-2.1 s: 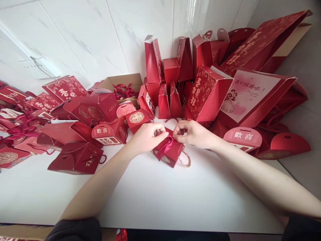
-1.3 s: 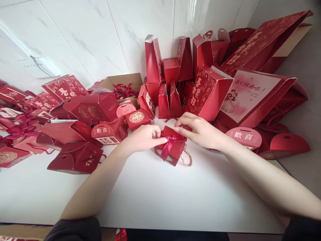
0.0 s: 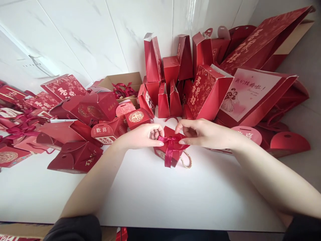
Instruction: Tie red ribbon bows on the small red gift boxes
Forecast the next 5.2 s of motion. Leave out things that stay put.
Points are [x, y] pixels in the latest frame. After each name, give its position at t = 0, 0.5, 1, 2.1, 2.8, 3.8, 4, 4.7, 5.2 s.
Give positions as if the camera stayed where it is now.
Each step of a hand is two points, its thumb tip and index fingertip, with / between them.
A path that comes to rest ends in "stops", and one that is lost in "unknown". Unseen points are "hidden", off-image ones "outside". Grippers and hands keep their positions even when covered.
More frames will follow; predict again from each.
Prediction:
left hand: [165, 144]/[163, 139] [164, 144]/[162, 139] [166, 147]/[161, 141] [166, 144]/[154, 144] [165, 146]/[157, 150] [165, 147]/[152, 140] [165, 148]/[152, 141] [169, 140]/[149, 135] [169, 149]/[150, 138]
right hand: [182, 140]/[179, 137] [181, 138]/[181, 140] [175, 142]/[182, 144] [175, 140]/[183, 144] [176, 144]/[182, 149] [175, 138]/[182, 140] [175, 138]/[182, 140] [174, 137]/[181, 141] [172, 132]/[182, 140]

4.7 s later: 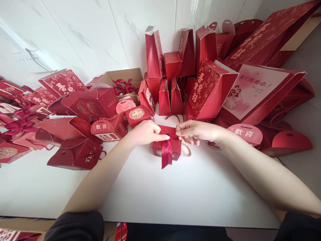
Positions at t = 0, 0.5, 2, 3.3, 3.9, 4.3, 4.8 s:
red satin ribbon: [168, 143] [166, 144] [164, 132] [162, 134] stops
left hand: [170, 138]/[150, 133] [170, 147]/[151, 136] [163, 133]/[150, 137] [163, 134]/[159, 127] [155, 139]/[159, 136] [154, 137]/[150, 146] [156, 136]/[150, 147]
right hand: [175, 135]/[182, 139] [173, 129]/[183, 138] [165, 151]/[160, 151] [174, 130]/[167, 129] [173, 131]/[169, 132] stops

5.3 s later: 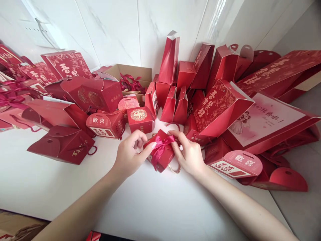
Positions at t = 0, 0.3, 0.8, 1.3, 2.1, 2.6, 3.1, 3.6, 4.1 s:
small red gift box with gold handle: [160, 151] [159, 158] [160, 158] [160, 159] [159, 161] [160, 162] [155, 164] stops
red satin ribbon: [161, 145] [158, 153] [159, 153] [158, 155] [156, 156] [157, 159] [152, 161] [154, 158] [152, 156]
left hand: [154, 144]/[146, 146] [159, 151]/[158, 150] [160, 152]/[158, 153] [160, 152]/[158, 153] [149, 151]/[152, 145] [154, 156]/[145, 160] [154, 151]/[145, 162] [152, 149]/[141, 155] [150, 148]/[142, 161]
right hand: [173, 142]/[170, 134] [169, 147]/[164, 139] [168, 143]/[160, 138] [167, 143]/[158, 139] [166, 144]/[164, 145] [167, 145]/[166, 146] [162, 176]/[152, 172] [170, 165]/[165, 169] [160, 170]/[166, 166]

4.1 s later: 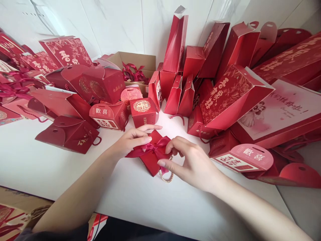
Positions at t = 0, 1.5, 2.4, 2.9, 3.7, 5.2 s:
small red gift box with gold handle: [155, 153] [156, 153] [156, 153] [156, 152] [156, 152] [164, 154]
red satin ribbon: [154, 147] [155, 147] [155, 147] [155, 146] [155, 147] [163, 147]
left hand: [152, 139]/[144, 152] [155, 145]/[145, 150] [153, 140]/[143, 148] [154, 138]/[143, 147] [154, 141]/[143, 146] [159, 143]/[152, 150]
right hand: [162, 161]/[168, 157] [180, 144]/[174, 146] [169, 154]/[164, 155] [170, 153]/[163, 153] [175, 150]/[169, 152] [175, 138]/[171, 134]

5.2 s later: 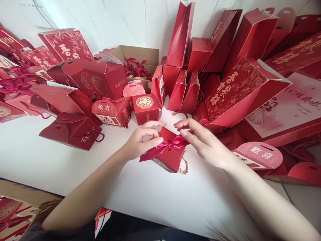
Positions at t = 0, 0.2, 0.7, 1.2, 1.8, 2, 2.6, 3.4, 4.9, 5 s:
small red gift box with gold handle: [168, 151] [167, 149] [159, 143] [160, 143] [162, 145] [162, 145] [162, 140] [164, 150] stops
red satin ribbon: [167, 144] [167, 143] [163, 137] [161, 137] [164, 138] [164, 139] [165, 132] [167, 144] [162, 143] [162, 144]
left hand: [163, 139]/[155, 147] [162, 139]/[150, 144] [160, 134]/[145, 136] [158, 130]/[146, 138] [155, 130]/[155, 140] [155, 130]/[158, 140] [153, 132]/[163, 121] [159, 144]/[160, 142] [161, 135]/[150, 145] [161, 135]/[150, 146]
right hand: [180, 135]/[175, 131] [182, 132]/[179, 134] [179, 144]/[174, 134] [183, 139]/[179, 128] [185, 129]/[176, 130] [178, 138]/[177, 138] [176, 135]/[178, 144] [173, 139]/[182, 149] [175, 144]/[167, 140] [174, 144]/[167, 142]

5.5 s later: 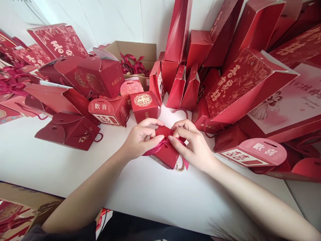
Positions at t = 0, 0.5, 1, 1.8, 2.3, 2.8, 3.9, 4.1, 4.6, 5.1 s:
left hand: [162, 137]/[148, 146] [159, 135]/[147, 147] [161, 134]/[151, 147] [160, 129]/[152, 146] [159, 129]/[156, 143] [163, 140]/[148, 140] [164, 154]/[154, 145] [163, 144]/[152, 144] [166, 144]/[147, 146] [161, 138]/[145, 148]
right hand: [172, 138]/[175, 145] [172, 139]/[177, 148] [175, 143]/[181, 148] [197, 133]/[203, 140] [154, 175]/[147, 155] [171, 177]/[170, 179] [170, 146]/[178, 149] [170, 144]/[178, 150] [172, 139]/[178, 150] [172, 139]/[184, 147]

